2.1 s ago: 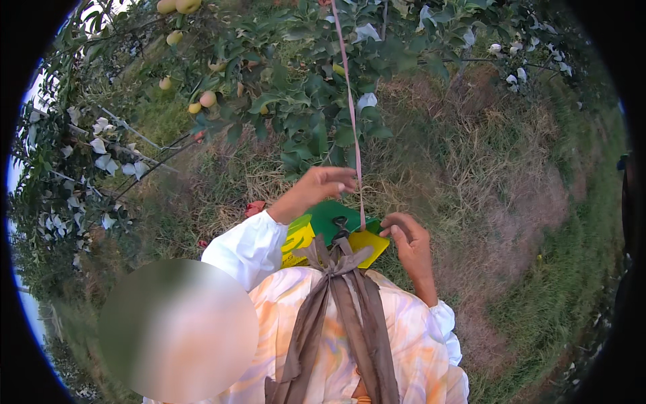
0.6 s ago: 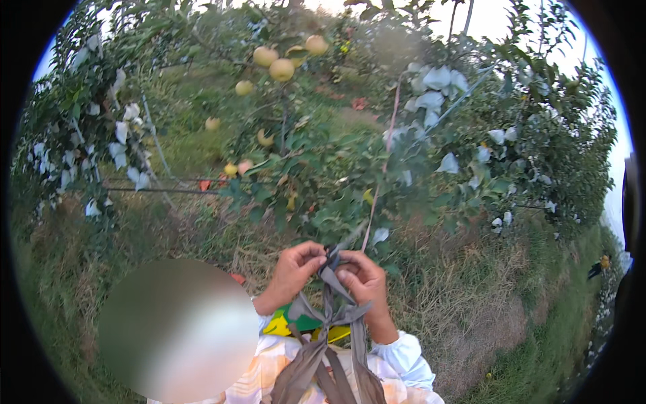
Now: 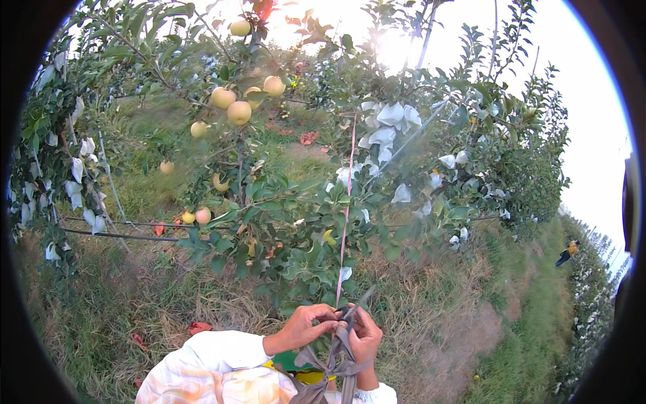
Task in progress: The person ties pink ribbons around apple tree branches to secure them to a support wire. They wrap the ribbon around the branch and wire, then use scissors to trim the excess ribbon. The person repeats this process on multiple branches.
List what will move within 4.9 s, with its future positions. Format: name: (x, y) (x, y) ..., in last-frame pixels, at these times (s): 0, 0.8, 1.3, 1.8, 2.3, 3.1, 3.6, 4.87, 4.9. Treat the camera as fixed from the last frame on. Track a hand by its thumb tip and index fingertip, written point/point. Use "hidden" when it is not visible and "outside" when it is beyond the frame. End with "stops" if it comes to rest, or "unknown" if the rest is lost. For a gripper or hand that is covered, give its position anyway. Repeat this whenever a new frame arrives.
black-handled scissors: (349, 313) (367, 232) (361, 218) (348, 205) (360, 190) (339, 192) (321, 169) (315, 162) (313, 162)
pink ribbon: (347, 207) (341, 170) (345, 164) (326, 167) (330, 191) (328, 189) (317, 148) (323, 153) (325, 153)
left hand: (334, 324)/(336, 319) (351, 137)/(349, 139) (353, 130)/(348, 128) (332, 143)/(333, 147) (326, 188)/(328, 192) (325, 199)/(328, 203) (318, 142)/(324, 145) (306, 161)/(317, 170) (310, 161)/(322, 172)
right hand: (344, 321)/(354, 303) (367, 244)/(351, 239) (358, 229)/(345, 227) (349, 216)/(340, 216) (364, 195)/(365, 197) (342, 199)/(336, 202) (330, 178)/(316, 187) (320, 175)/(315, 177) (317, 176)/(313, 178)

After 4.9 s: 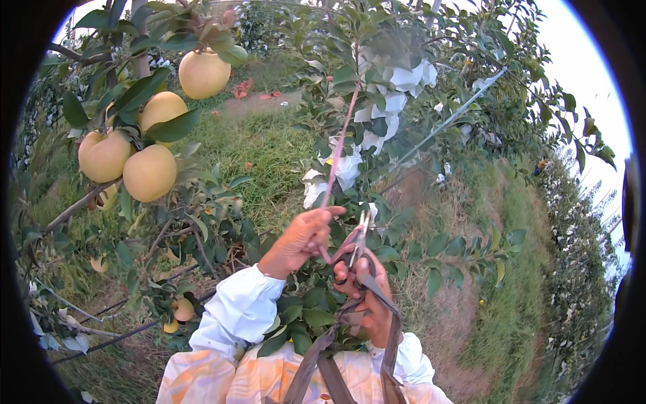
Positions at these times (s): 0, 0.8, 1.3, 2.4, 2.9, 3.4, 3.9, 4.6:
pink ribbon: (333, 172) (347, 170) (349, 166) (310, 150) (329, 148) (344, 144) (365, 145) (332, 139)
left hand: (324, 212)/(341, 213) (362, 225)/(365, 240) (362, 228)/(363, 243) (337, 189)/(343, 192) (326, 212)/(329, 218) (323, 220)/(321, 213) (325, 219)/(325, 214) (329, 233)/(333, 218)
right hand: (363, 257)/(348, 251) (381, 261)/(354, 255) (389, 256)/(358, 254) (437, 291)/(436, 274) (338, 206)/(338, 201) (338, 190)/(335, 193) (339, 196)/(335, 195) (347, 194)/(342, 194)

